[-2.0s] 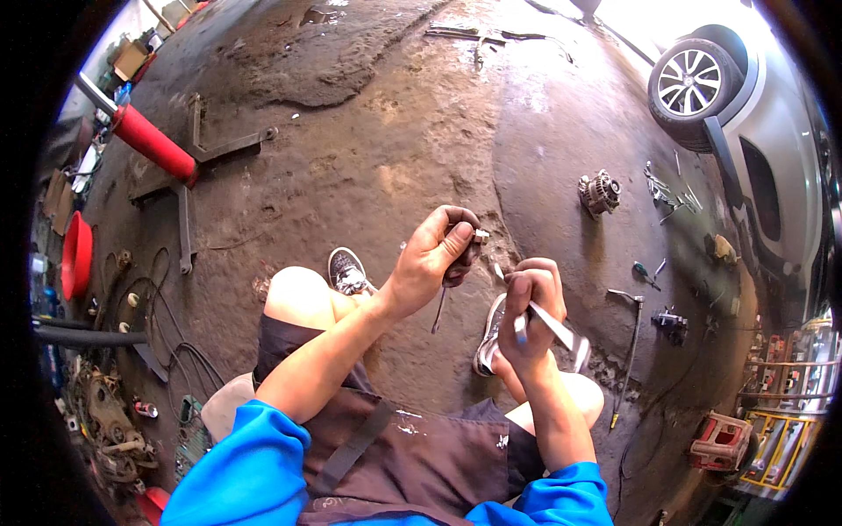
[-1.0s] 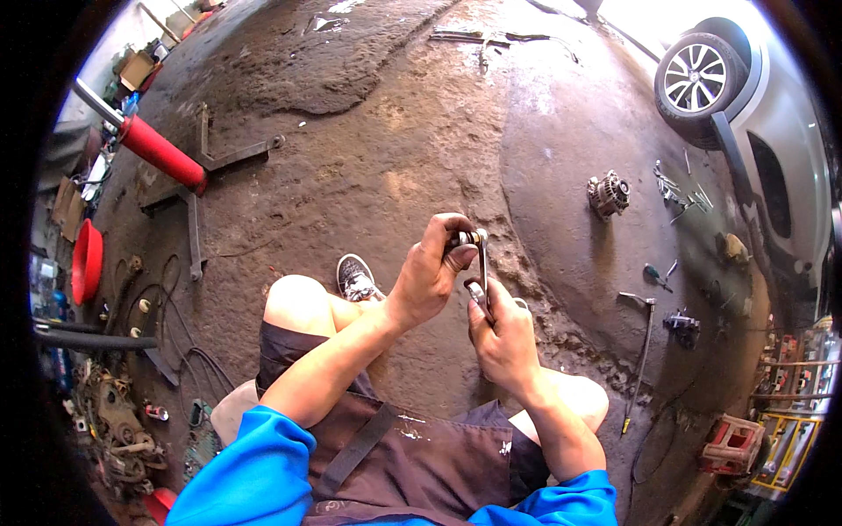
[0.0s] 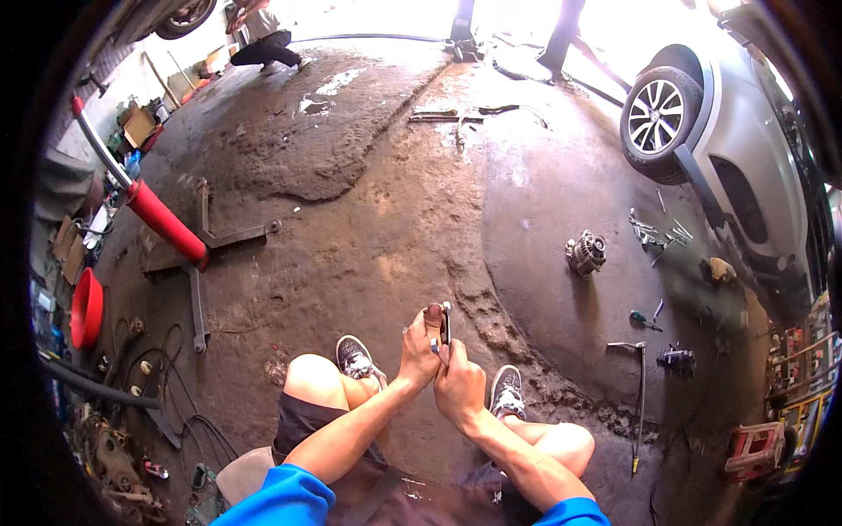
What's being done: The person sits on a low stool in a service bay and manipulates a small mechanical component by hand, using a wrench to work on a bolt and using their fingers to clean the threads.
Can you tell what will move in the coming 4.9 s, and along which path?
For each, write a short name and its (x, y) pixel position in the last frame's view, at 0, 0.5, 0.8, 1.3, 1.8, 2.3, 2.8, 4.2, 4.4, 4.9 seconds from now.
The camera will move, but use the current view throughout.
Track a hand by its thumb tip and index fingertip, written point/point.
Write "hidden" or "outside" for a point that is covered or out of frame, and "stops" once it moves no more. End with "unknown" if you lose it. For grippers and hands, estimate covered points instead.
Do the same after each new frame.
small metal stud bolt: (438, 312) (431, 291) (429, 289) (429, 295) (437, 321) (463, 330) (459, 330) (458, 326) stops
slim silver combination wrench: (447, 331) (439, 313) (438, 312) (445, 319) (483, 335) (481, 313) (485, 317) (482, 313) (486, 309) (495, 311)
large silver combination wrench: (438, 351) (429, 337) (431, 342) (439, 353) (494, 366) (501, 331) (500, 335) (501, 325) (502, 327) (509, 333)
small steel combination wrench: hidden hidden hidden (418, 368) (401, 387) (417, 391) stops
small brass-coloured nut: hidden hidden hidden hidden (445, 320) (468, 329) (465, 332) (462, 326) stops
left hand: (438, 307)/(438, 325) (419, 280)/(434, 317) (415, 276)/(430, 311) (418, 282)/(424, 315) (427, 307)/(421, 350) (450, 320)/(464, 352) (449, 315)/(456, 352) (451, 313)/(454, 337) stops
right hand: (443, 350)/(446, 348) (437, 332)/(447, 334) (438, 335)/(444, 333) (448, 335)/(451, 327) (482, 350)/(489, 345) (475, 331)/(469, 335) (464, 342)/(470, 326) (466, 331)/(469, 331) (473, 326)/(470, 332) (465, 330)/(468, 329)

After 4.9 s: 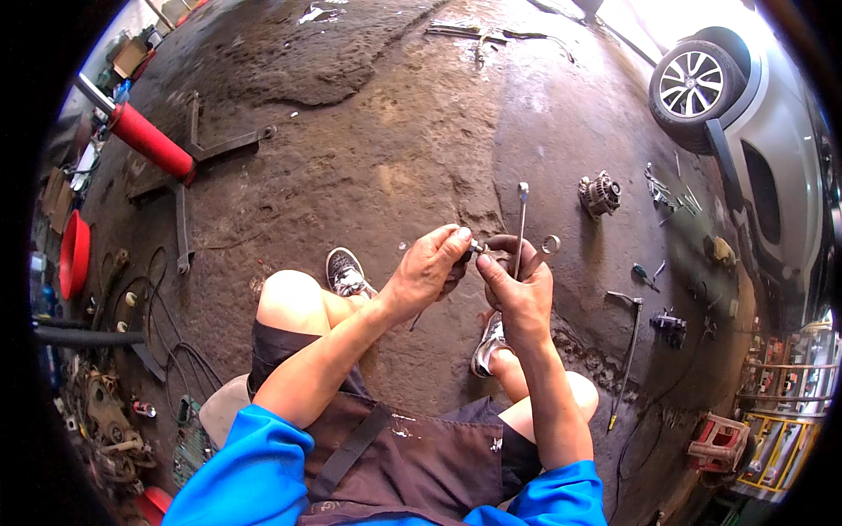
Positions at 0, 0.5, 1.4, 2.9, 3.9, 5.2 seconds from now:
small metal stud bolt: (474, 246) (447, 233) (465, 253) (484, 253) (477, 261) (454, 234)
slim silver combination wrench: (521, 237) (487, 254) (479, 280) (520, 245) (500, 245) (465, 265)
large silver combination wrench: (534, 264) (496, 272) (487, 292) (520, 275) (508, 271) (464, 288)
small brass-coloured nut: (480, 249) (456, 231) hidden (388, 208) stops
left hand: (466, 232)/(466, 254) (438, 215)/(448, 245) (469, 247)/(461, 249) (477, 243)/(482, 261) (476, 242)/(472, 264) (445, 216)/(452, 240)
right hand: (485, 254)/(487, 253) (472, 265)/(480, 263) (472, 305)/(476, 281) (490, 262)/(493, 267) (483, 261)/(478, 278) (466, 288)/(473, 265)

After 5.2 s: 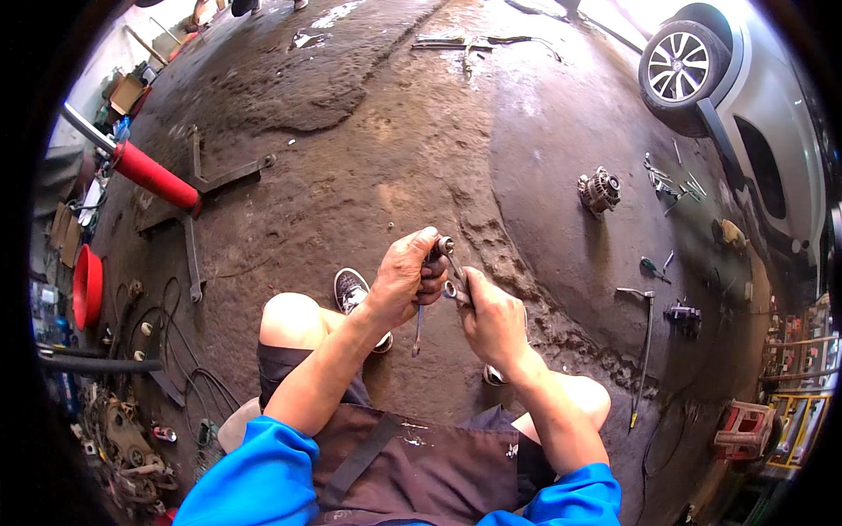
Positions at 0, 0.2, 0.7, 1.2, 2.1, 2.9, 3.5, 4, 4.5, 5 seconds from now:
small metal stud bolt: (443, 246) (447, 248) (444, 247) hidden hidden hidden hidden hidden (432, 260) hidden
slim silver combination wrench: (459, 275) (465, 273) (455, 276) (470, 337) (463, 294) (477, 338) (428, 304) (446, 310) (436, 286) (467, 260)
large silver combination wrench: (460, 297) (465, 298) (448, 303) (496, 336) (481, 296) (526, 329) (420, 332) (489, 320) (427, 311) (485, 279)
small steel combination wrench: (418, 323) (410, 324) (425, 320) hidden hidden hidden hidden hidden (430, 353) (464, 348)
left hand: (433, 229)/(442, 252) (438, 235)/(451, 256) (434, 232)/(451, 242) (452, 322)/(447, 325) (459, 261)/(447, 264) (454, 338)/(448, 335) (430, 260)/(421, 262) (417, 294)/(402, 292) (436, 247)/(428, 257) (455, 263)/(451, 259)
right hand: (462, 297)/(467, 274) (464, 302)/(471, 286) (452, 309)/(459, 299) (484, 345)/(474, 336) (466, 317)/(467, 308) (503, 342)/(503, 339) (416, 342)/(424, 330) (470, 321)/(474, 313) (423, 317)/(424, 317) (467, 269)/(456, 290)

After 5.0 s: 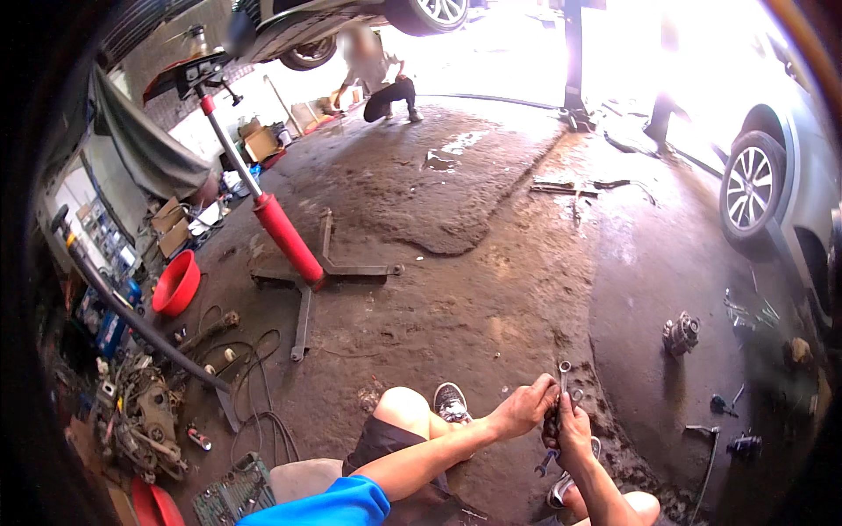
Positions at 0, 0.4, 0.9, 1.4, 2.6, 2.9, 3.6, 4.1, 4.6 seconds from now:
slim silver combination wrench: (564, 388) (582, 383) (569, 387) (583, 381) (584, 384) (588, 387) (581, 387) (573, 387) (552, 374)
large silver combination wrench: (575, 404) (585, 405) (582, 407) (585, 406) (594, 403) (596, 404) (585, 407) (575, 403) (552, 392)
small steel combination wrench: (547, 456) (547, 457) (546, 457) (504, 446) (505, 446) (506, 444) (508, 442) (510, 441) (488, 439)
left hand: (555, 389)/(552, 387) (558, 388)/(553, 383) (558, 394)/(555, 389) (559, 382)/(555, 388) (559, 382)/(555, 384) (564, 389)/(558, 391) (557, 387)/(552, 393) (552, 387)/(549, 397) (531, 378)/(529, 388)
right hand: (563, 395)/(551, 410) (556, 402)/(560, 402) (570, 395)/(561, 411) (561, 400)/(562, 405) (574, 395)/(564, 410) (565, 404)/(567, 408) (560, 402)/(564, 407) (550, 402)/(558, 399) (536, 394)/(540, 392)

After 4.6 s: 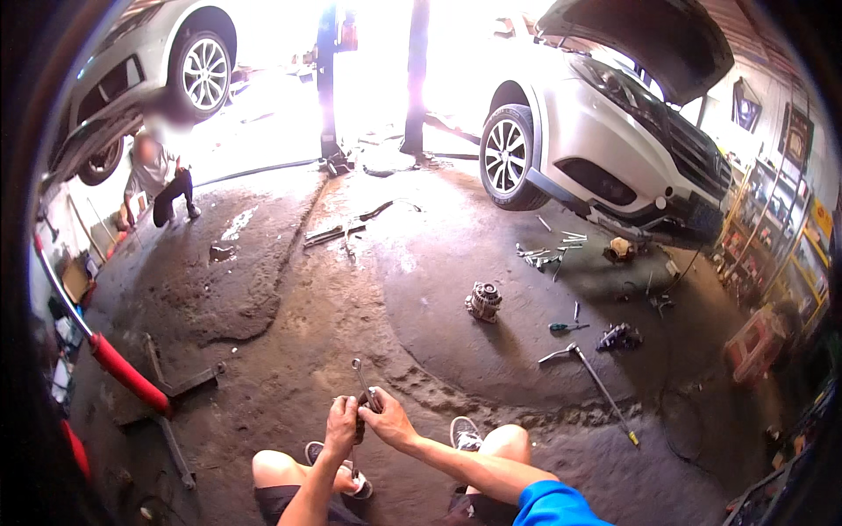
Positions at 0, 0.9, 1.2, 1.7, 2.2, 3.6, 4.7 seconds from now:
large silver combination wrench: (374, 398) (358, 455) (385, 398) (380, 394) (374, 390) (374, 391) (371, 398)
small steel combination wrench: (354, 460) hidden hidden (363, 436) (354, 431) (331, 442) (333, 434)
left hand: (352, 397)/(357, 405) (354, 413)/(355, 418) (361, 397)/(359, 399) (362, 398)/(354, 397) (345, 380)/(343, 384) (338, 377)/(342, 385) (330, 376)/(337, 387)
right hand: (361, 406)/(366, 403) (358, 408)/(357, 418) (370, 398)/(368, 403) (366, 392)/(361, 394) (358, 386)/(354, 391) (352, 393)/(352, 384) (360, 385)/(352, 384)

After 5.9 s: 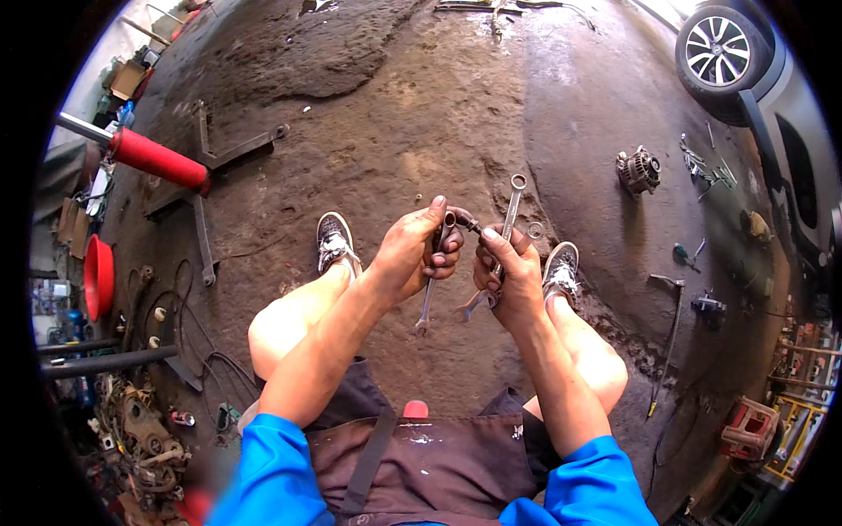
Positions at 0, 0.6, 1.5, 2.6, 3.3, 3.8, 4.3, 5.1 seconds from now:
small metal stud bolt: (474, 227) (395, 201) (254, 228) (263, 236) (361, 219) (417, 229) (375, 210) (344, 204)
slim silver combination wrench: (509, 221) (467, 244) (420, 192) (427, 194) (491, 302) (497, 312) (482, 309) (482, 310)
large silver combination wrench: (514, 263) (471, 260) (441, 225) (452, 225) (486, 314) (483, 337) (489, 322) (488, 335)
small steel combination wrench: (432, 280) (380, 277) (293, 277) (303, 277) (373, 302) (403, 307) (371, 295) (345, 287)
left hand: (439, 196)/(467, 219) (383, 190)/(388, 203) (243, 208)/(258, 213) (248, 210)/(264, 222) (346, 198)/(369, 211) (399, 211)/(423, 226) (356, 197)/(383, 208) (325, 194)/(352, 200)
right hand: (491, 233)/(487, 238) (461, 264)/(469, 273) (422, 199)/(424, 204) (434, 203)/(437, 204) (482, 311)/(488, 314) (485, 320)/(486, 317) (488, 326)/(489, 320) (497, 319)/(498, 315)

